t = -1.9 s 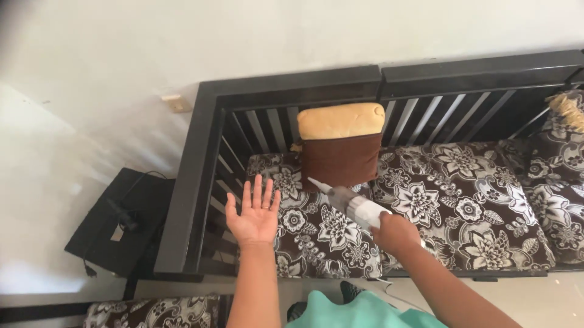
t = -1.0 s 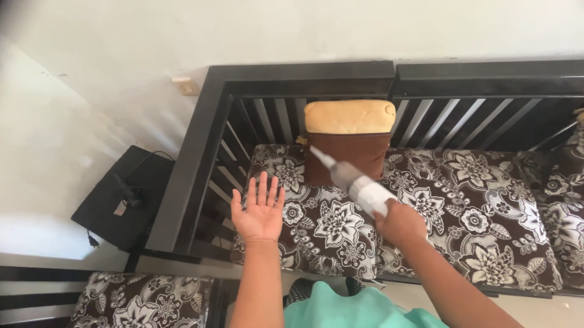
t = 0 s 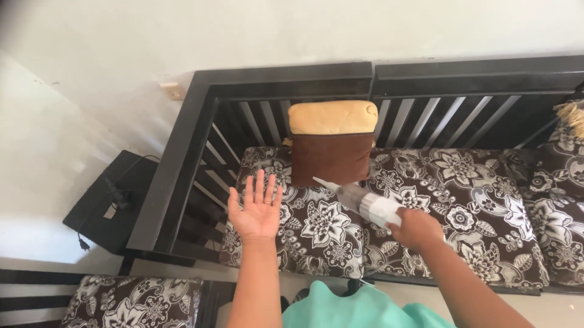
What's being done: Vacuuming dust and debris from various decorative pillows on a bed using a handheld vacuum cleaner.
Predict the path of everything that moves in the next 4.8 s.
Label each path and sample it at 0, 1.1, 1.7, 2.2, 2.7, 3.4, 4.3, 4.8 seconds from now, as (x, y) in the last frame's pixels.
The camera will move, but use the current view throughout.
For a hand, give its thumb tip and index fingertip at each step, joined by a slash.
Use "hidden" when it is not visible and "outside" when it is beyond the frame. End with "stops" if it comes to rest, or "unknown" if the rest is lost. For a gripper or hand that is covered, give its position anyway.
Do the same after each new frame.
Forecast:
white handheld vacuum cleaner: (370, 206) (376, 204) (377, 201) (378, 176) (373, 173) (349, 177) (369, 163) (358, 170)
left hand: (231, 188)/(251, 175) (227, 193)/(249, 180) (219, 193)/(242, 180) (226, 194)/(250, 180) (213, 195)/(237, 179) (221, 191)/(243, 175) (215, 196)/(237, 180) (216, 196)/(237, 181)
right hand: (388, 226)/(399, 218) (392, 226)/(395, 237) (386, 214)/(385, 224) (382, 195)/(382, 206) (375, 190)/(385, 201) (359, 198)/(372, 199) (372, 187)/(387, 189) (368, 194)/(383, 193)

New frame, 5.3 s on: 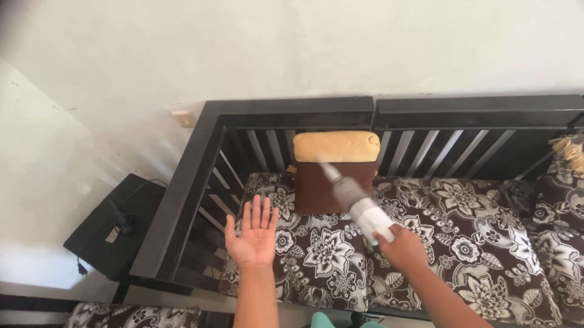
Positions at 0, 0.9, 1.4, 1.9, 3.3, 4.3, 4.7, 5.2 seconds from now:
white handheld vacuum cleaner: (362, 210) (342, 201) (348, 216) (381, 208) (424, 273) (371, 231) (359, 235) (353, 240)
brown and yellow pillow with fringed floral side: (335, 171) (335, 171) (335, 171) (335, 171) (339, 176) (313, 190) (292, 196) (285, 183)
left hand: (227, 216)/(249, 201) (215, 224)/(237, 208) (207, 235)/(229, 217) (224, 219)/(243, 205) (323, 169)/(326, 142) (309, 183)/(302, 167) (276, 191)/(276, 182) (265, 176)/(257, 161)
right hand: (377, 234)/(390, 233) (354, 225)/(369, 223) (363, 238)/(376, 233) (397, 236)/(412, 236) (428, 311)/(444, 325) (380, 254)/(391, 266) (367, 255)/(376, 271) (366, 255)/(375, 272)

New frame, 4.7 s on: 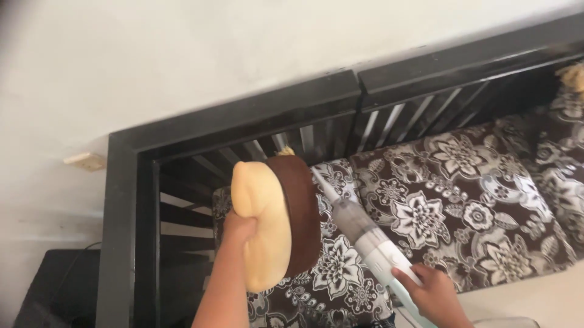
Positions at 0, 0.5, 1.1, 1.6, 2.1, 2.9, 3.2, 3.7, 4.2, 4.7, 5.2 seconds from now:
white handheld vacuum cleaner: (374, 246) (365, 247) (350, 243) (363, 229) (351, 226) (312, 225) (291, 251) (281, 274) (288, 270) (256, 242) (280, 262)
brown and yellow pillow with fringed floral side: (276, 220) (266, 212) (260, 217) (252, 217) (254, 223) (224, 238) (210, 252) (205, 258) (207, 255) (210, 257) (205, 257)
left hand: (254, 218)/(249, 205) (234, 208)/(216, 190) (289, 233)/(256, 229) (287, 222)/(247, 217) (254, 228)/(239, 228) (214, 256)/(205, 242) (211, 273)/(208, 256) (207, 284)/(205, 268) (210, 266)/(207, 244) (206, 258)/(203, 238) (202, 257)/(201, 239)
right hand: (394, 272)/(408, 284) (387, 265)/(401, 278) (382, 269)/(391, 261) (391, 254)/(401, 250) (375, 249)/(387, 246) (332, 250)/(352, 253) (315, 275)/(336, 276) (299, 308)/(319, 327) (303, 296)/(319, 317) (273, 259)/(286, 271) (293, 291)/(314, 305)

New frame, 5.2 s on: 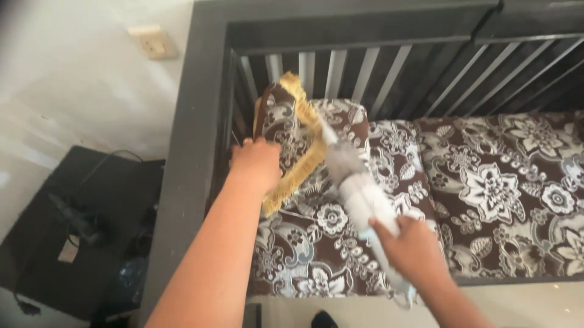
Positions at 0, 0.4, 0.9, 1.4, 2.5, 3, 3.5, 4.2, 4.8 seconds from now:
white handheld vacuum cleaner: (360, 191) (370, 195) (352, 190) (363, 176) (394, 210) (394, 229) (412, 235) (406, 175) (385, 161)
left hand: (274, 171)/(274, 154) (265, 169)/(266, 162) (263, 164)/(265, 161) (265, 168)/(266, 163) (262, 168)/(264, 162) (261, 168)/(262, 159) (260, 165)/(262, 159) (262, 172)/(259, 165) (262, 172)/(261, 164)
right hand: (373, 221)/(393, 243) (393, 235)/(414, 244) (373, 224)/(394, 237) (385, 205)/(403, 216) (415, 246)/(436, 258) (421, 272)/(440, 275) (441, 279)/(461, 276) (422, 202)/(441, 211) (399, 186)/(419, 191)

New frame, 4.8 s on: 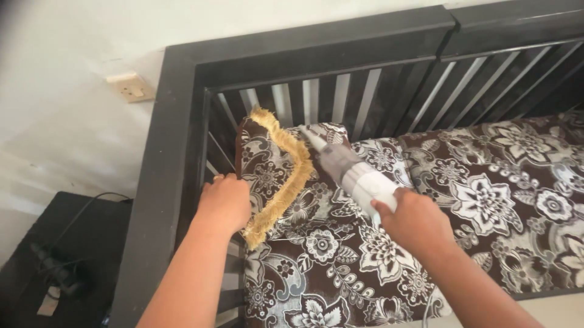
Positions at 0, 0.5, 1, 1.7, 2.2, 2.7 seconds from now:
white handheld vacuum cleaner: (360, 179) (378, 181) (372, 224) (385, 205) (379, 200) (342, 174)
right hand: (375, 204)/(397, 206) (390, 200)/(411, 209) (393, 265)/(415, 270) (402, 242)/(424, 247) (406, 235)/(429, 238) (358, 198)/(381, 199)

